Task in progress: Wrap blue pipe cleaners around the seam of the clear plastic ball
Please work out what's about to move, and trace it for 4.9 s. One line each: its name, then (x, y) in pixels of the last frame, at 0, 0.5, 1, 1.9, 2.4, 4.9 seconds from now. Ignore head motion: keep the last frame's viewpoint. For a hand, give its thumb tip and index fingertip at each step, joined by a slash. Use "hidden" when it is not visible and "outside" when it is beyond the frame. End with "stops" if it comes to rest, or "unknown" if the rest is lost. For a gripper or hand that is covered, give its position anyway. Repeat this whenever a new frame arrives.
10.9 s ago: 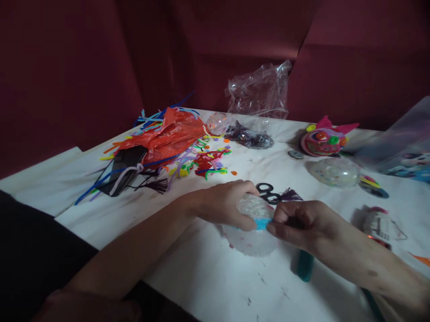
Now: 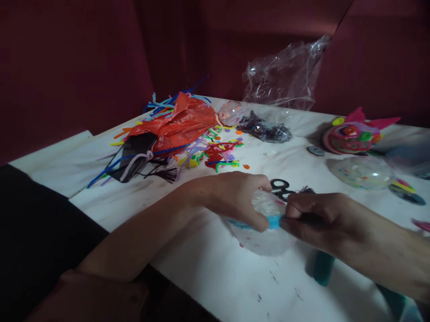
light blue pipe cleaner: (273, 222) (270, 223) (270, 223) (269, 222) (273, 220) (249, 223)
left hand: (266, 227)/(272, 197) (261, 228)/(269, 199) (262, 232)/(268, 201) (259, 228)/(268, 201) (258, 228)/(266, 201) (274, 224)/(265, 198)

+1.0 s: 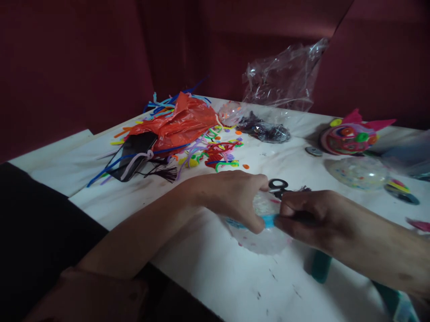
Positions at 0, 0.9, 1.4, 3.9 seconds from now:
light blue pipe cleaner: (269, 221) (268, 220) (272, 219) (248, 221)
left hand: (262, 230)/(268, 200) (259, 226)/(267, 200) (257, 226)/(265, 200) (273, 222)/(264, 197)

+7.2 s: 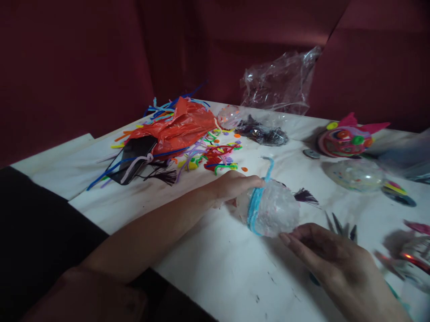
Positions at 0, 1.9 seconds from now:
clear plastic ball: (268, 207) (255, 166)
light blue pipe cleaner: (255, 205) (245, 180)
left hand: (265, 183)/(251, 192) (231, 146)/(254, 158)
right hand: (283, 236)/(285, 243) (289, 196)/(277, 192)

